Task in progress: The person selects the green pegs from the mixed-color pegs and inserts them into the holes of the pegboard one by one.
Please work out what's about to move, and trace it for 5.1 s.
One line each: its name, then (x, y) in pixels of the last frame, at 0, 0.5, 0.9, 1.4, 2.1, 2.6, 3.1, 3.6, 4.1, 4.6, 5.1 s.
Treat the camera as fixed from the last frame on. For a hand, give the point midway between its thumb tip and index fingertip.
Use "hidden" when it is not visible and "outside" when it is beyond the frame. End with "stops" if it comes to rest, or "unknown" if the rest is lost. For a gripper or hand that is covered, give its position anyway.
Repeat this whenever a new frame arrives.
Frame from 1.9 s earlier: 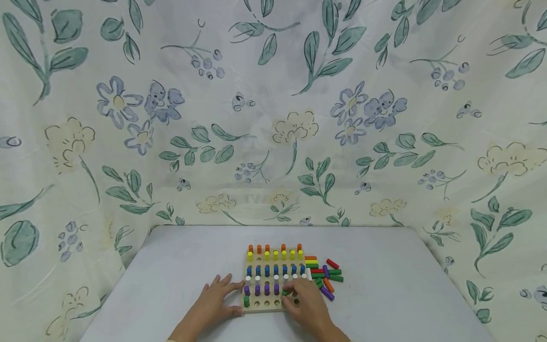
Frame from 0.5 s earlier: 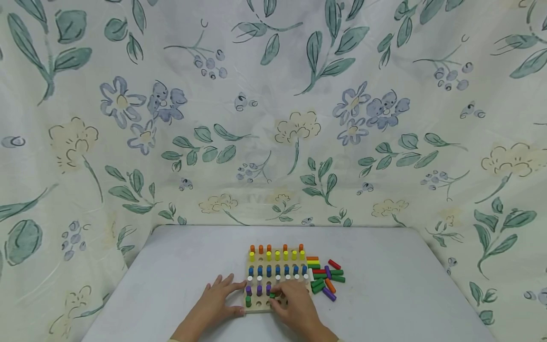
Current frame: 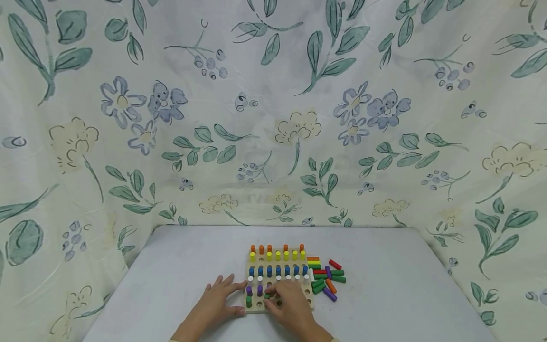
right hand: (251, 294) (246, 294) (244, 295) (244, 297) (246, 296) (249, 295) (252, 294) (256, 292) (260, 292) (263, 292) (269, 290)

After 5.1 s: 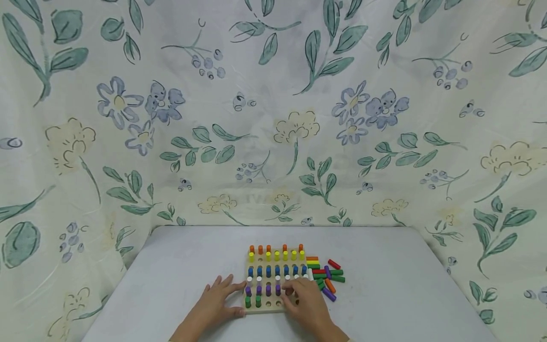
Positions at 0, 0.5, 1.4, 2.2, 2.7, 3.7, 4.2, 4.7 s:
right hand: (268, 290) (272, 290) (278, 288) (289, 285) (292, 284) (299, 288) stops

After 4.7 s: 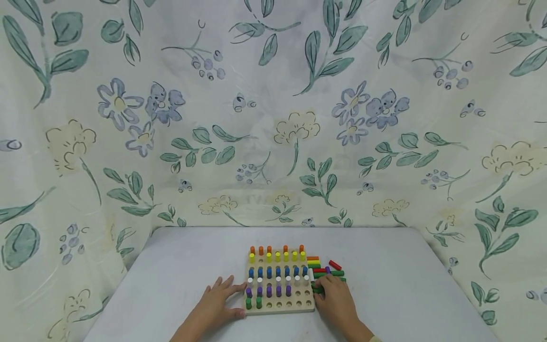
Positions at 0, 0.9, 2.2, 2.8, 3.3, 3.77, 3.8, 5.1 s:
green wooden peg: (319, 290) (320, 285) (320, 284) (320, 283) (318, 284) (315, 286) (315, 286) (300, 289)
right hand: (299, 290) (300, 283) (303, 283) (304, 282) (301, 283) (298, 285) (297, 285) (283, 289)

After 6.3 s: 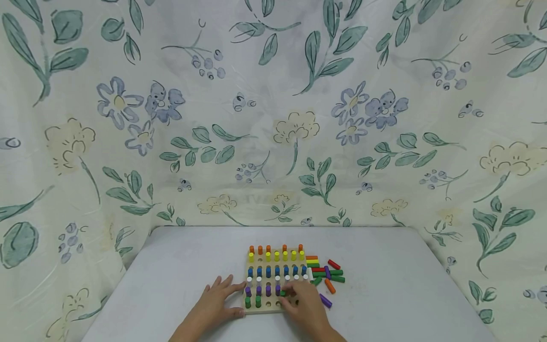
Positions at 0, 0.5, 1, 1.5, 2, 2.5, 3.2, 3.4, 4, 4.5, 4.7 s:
green wooden peg: (284, 294) (278, 296) (272, 296) (270, 297) (269, 300) stops
right hand: (266, 292) (260, 294) (255, 294) (253, 296) (253, 298) (255, 296) (263, 293) (267, 291) (278, 286) (286, 284) (290, 284)

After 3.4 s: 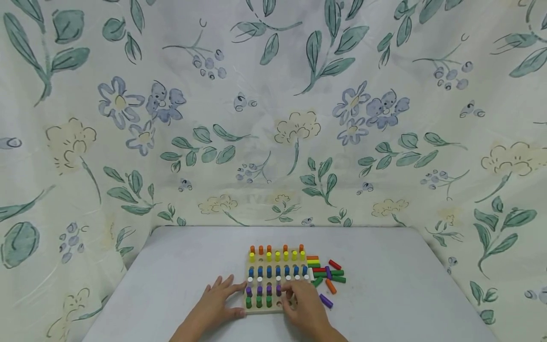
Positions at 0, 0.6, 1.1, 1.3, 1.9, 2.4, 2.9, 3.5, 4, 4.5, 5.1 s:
right hand: (268, 291) (278, 287) (287, 284) (291, 285) (296, 284) (298, 285) (299, 285) (300, 281) (301, 276) (300, 280) (301, 281)

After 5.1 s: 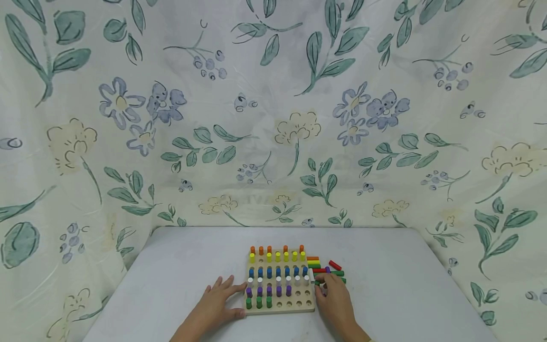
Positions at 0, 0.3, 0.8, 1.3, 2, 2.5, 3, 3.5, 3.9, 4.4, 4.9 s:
green wooden peg: (318, 283) (318, 283) (317, 282) (315, 283) (311, 285) (307, 286) (301, 288) (296, 289) (292, 291) (284, 294) (281, 298)
right hand: (301, 281) (301, 281) (300, 281) (298, 281) (294, 283) (290, 284) (284, 285) (278, 288) (274, 289) (267, 292) (264, 296)

